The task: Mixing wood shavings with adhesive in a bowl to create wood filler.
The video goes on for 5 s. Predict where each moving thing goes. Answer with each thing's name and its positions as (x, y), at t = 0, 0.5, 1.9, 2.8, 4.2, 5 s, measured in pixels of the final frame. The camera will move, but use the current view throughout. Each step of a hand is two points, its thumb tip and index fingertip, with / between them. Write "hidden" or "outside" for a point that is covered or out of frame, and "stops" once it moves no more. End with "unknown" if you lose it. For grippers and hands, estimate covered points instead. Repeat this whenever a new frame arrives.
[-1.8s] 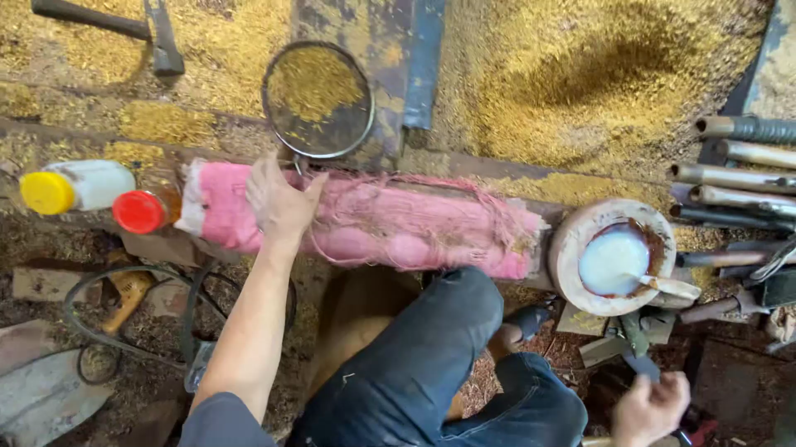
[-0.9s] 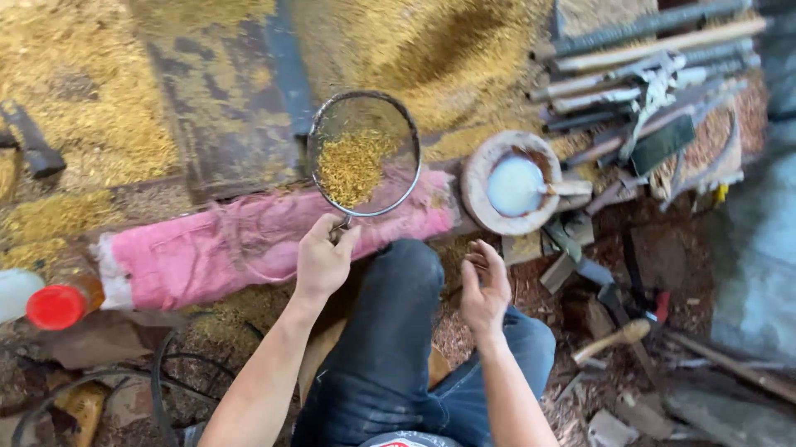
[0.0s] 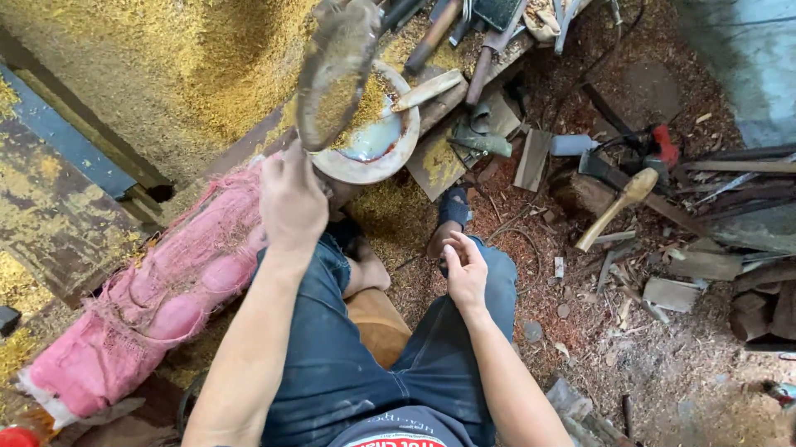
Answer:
round metal mesh sieve: (337, 75) outside (77, 194) (383, 129) (382, 118) (387, 125)
handful of yellow wood shavings: hidden hidden (192, 79) (413, 110) (383, 122) (389, 130)
left hand: (307, 162)/(298, 137) (68, 203)/(92, 220) (134, 245)/(142, 258) (366, 171)/(359, 185) (352, 160)/(342, 181) (350, 158)/(341, 177)
right hand: (448, 248)/(451, 233) (410, 167)/(413, 149) (174, 77)/(175, 67) (384, 114)/(401, 98) (449, 298)/(487, 290) (447, 298)/(483, 289)

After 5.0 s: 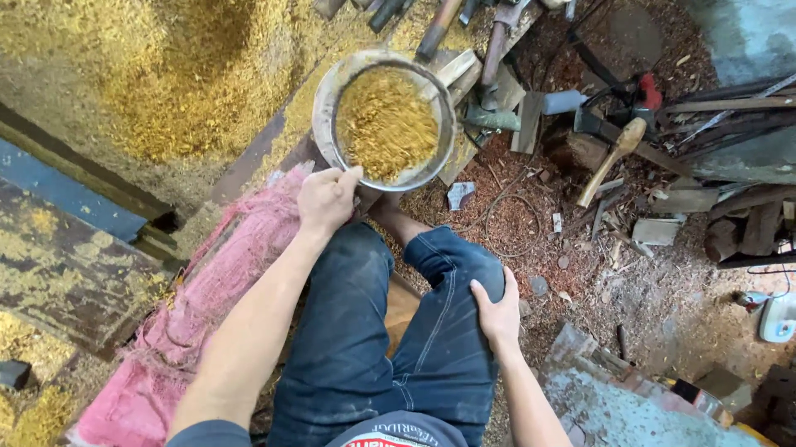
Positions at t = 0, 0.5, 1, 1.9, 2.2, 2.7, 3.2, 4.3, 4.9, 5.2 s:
round metal mesh sieve: (392, 124) (371, 111) (373, 105) (336, 103) (230, 192) (79, 319) (76, 290) stops
flat wooden stirring stick: (455, 68) (455, 68) (455, 68) (455, 68) (455, 68) (429, 95) (413, 81) (406, 128) (433, 100) (401, 132)
handful of yellow wood shavings: (389, 123) (376, 115) (380, 111) (340, 111) hidden hidden hidden hidden hidden hidden
left hand: (353, 163)/(346, 182) (351, 161)/(342, 182) (351, 163)/(342, 183) (307, 173)/(306, 182) outside/(5, 271) (123, 358)/(128, 359) (278, 287)/(248, 272) (383, 269)/(375, 256) (385, 277)/(378, 260) (383, 277)/(379, 260)
right hand: (474, 284)/(507, 266) (474, 284)/(508, 268) (475, 284)/(509, 268) (477, 283)/(513, 266) (478, 280)/(508, 263) (460, 102)/(447, 74) (463, 88)/(451, 80) (438, 122)/(426, 122) (464, 107)/(454, 105) (431, 137)/(424, 133)

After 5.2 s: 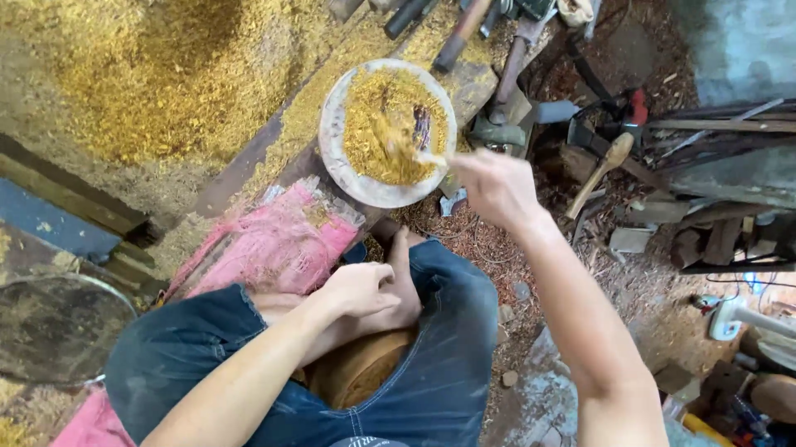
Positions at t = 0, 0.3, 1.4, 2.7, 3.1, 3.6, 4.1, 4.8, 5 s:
flat wooden stirring stick: (425, 156) (447, 143) (411, 114) (441, 140) (439, 144) (422, 181) (443, 158) (437, 183) (420, 204)
left hand: (395, 302)/(387, 281) (393, 300)/(386, 279) (393, 307)/(388, 292) (394, 310)/(390, 287) (395, 313)/(391, 291) (393, 313)/(390, 296) (301, 102)/(299, 110) (314, 121)/(307, 122) (279, 122)/(275, 120)
right hand: (461, 166)/(452, 161) (481, 154)/(470, 149) (447, 141)/(443, 139) (469, 166)/(462, 160) (475, 176)/(464, 163) (461, 188)/(450, 180) (472, 189)/(470, 172) (465, 214)/(460, 197) (441, 216)/(433, 203)

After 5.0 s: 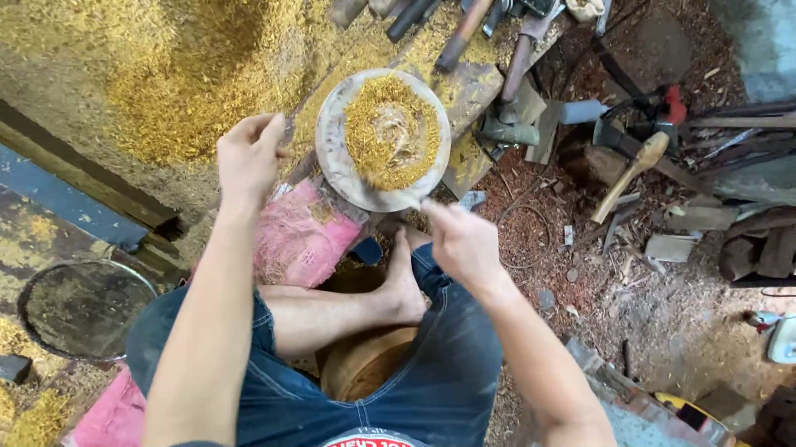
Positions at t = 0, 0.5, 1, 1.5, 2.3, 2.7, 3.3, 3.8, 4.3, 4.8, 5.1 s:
wide-rimmed mixing bowl: (383, 140) (383, 140) (383, 140) (383, 140) (383, 140) (383, 140) (383, 140) (362, 100) (344, 116) (337, 129) (336, 133)
flat wooden stirring stick: (415, 199) (417, 163) (442, 135) (468, 124) (415, 188) (411, 165) (427, 127) (434, 110) (432, 102) (408, 105) (409, 154)
left hand: (283, 121)/(281, 120) (301, 176)/(282, 157) (316, 179)/(298, 159) (322, 182)/(301, 163) (322, 156)/(312, 143) (318, 150)/(306, 139) (319, 158)/(306, 146) (321, 75)/(311, 33) (301, 92)/(296, 68) (284, 96)/(287, 88) (282, 114)/(279, 108)
right hand: (437, 211)/(429, 198) (451, 168)/(439, 159) (461, 149)/(454, 150) (506, 140)/(494, 138) (454, 203)/(444, 192) (455, 173)/(438, 162) (467, 143)/(452, 134) (484, 108)/(466, 101) (481, 107)/(467, 97) (454, 111)/(443, 106) (449, 161)/(435, 152)

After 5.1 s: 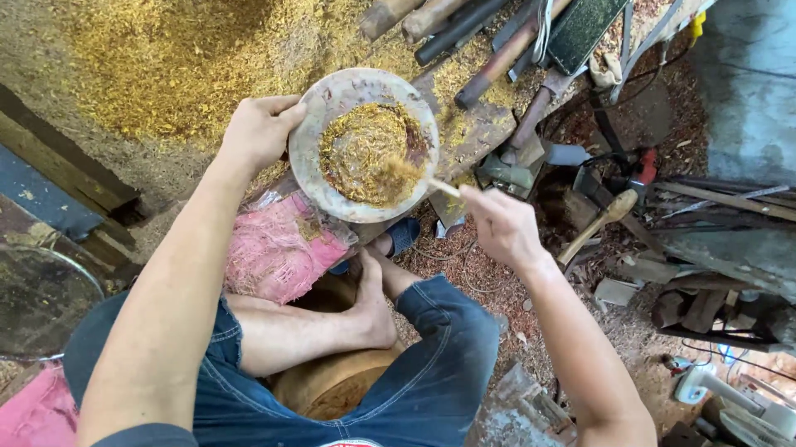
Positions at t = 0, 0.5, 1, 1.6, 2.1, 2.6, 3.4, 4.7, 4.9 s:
wide-rimmed mixing bowl: (363, 145) (380, 151) (394, 153) stops
flat wooden stirring stick: (435, 183) (426, 217) (443, 207) (419, 150) (461, 165) (402, 198) (449, 171) (451, 173) (419, 202)
left hand: (303, 110)/(297, 100) (309, 130)/(299, 125) (272, 123)/(275, 124) (304, 131)/(270, 92) (284, 120)/(259, 111) (300, 132)/(273, 118) (322, 151)/(298, 133) stops
right hand: (476, 199)/(464, 187) (451, 249)/(446, 235) (477, 226)/(464, 207) (459, 189)/(447, 167) (475, 197)/(467, 181) (450, 218)/(436, 201) (468, 201)/(456, 188) (466, 199)/(450, 184) (465, 209)/(451, 195)

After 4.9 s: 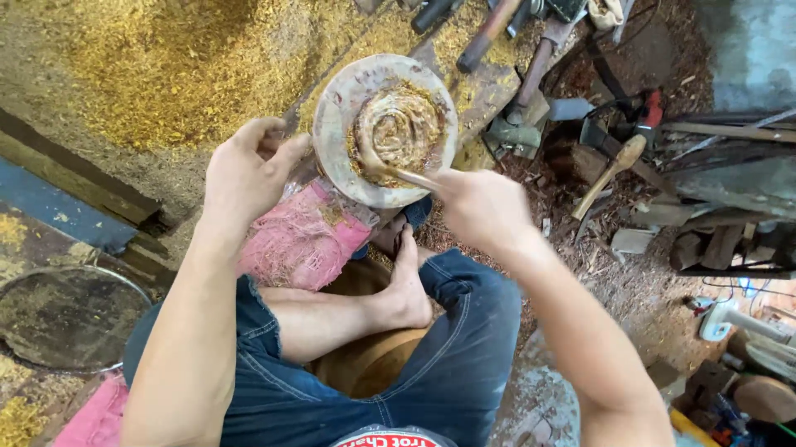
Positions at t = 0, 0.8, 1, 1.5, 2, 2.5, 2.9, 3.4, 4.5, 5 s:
flat wooden stirring stick: (408, 176) (460, 148) (415, 122) (409, 195) (409, 175) (393, 136) (457, 101) (399, 204) (400, 84) (400, 84)
left hand: (309, 141)/(282, 126) (295, 133)/(273, 121) (299, 138)/(276, 124) (300, 141)/(276, 125) (305, 146)/(278, 129) (306, 145)/(279, 128) (300, 146)/(274, 129) (308, 143)/(282, 128) (245, 153)/(220, 132) (266, 176)/(242, 150)
right hand: (454, 177)/(439, 165) (481, 167)/(467, 161) (462, 128)/(448, 120) (453, 215)/(438, 198) (452, 196)/(430, 175) (444, 141)/(423, 138) (498, 104)/(485, 99) (433, 224)/(426, 210) outside (246, 21)/outside

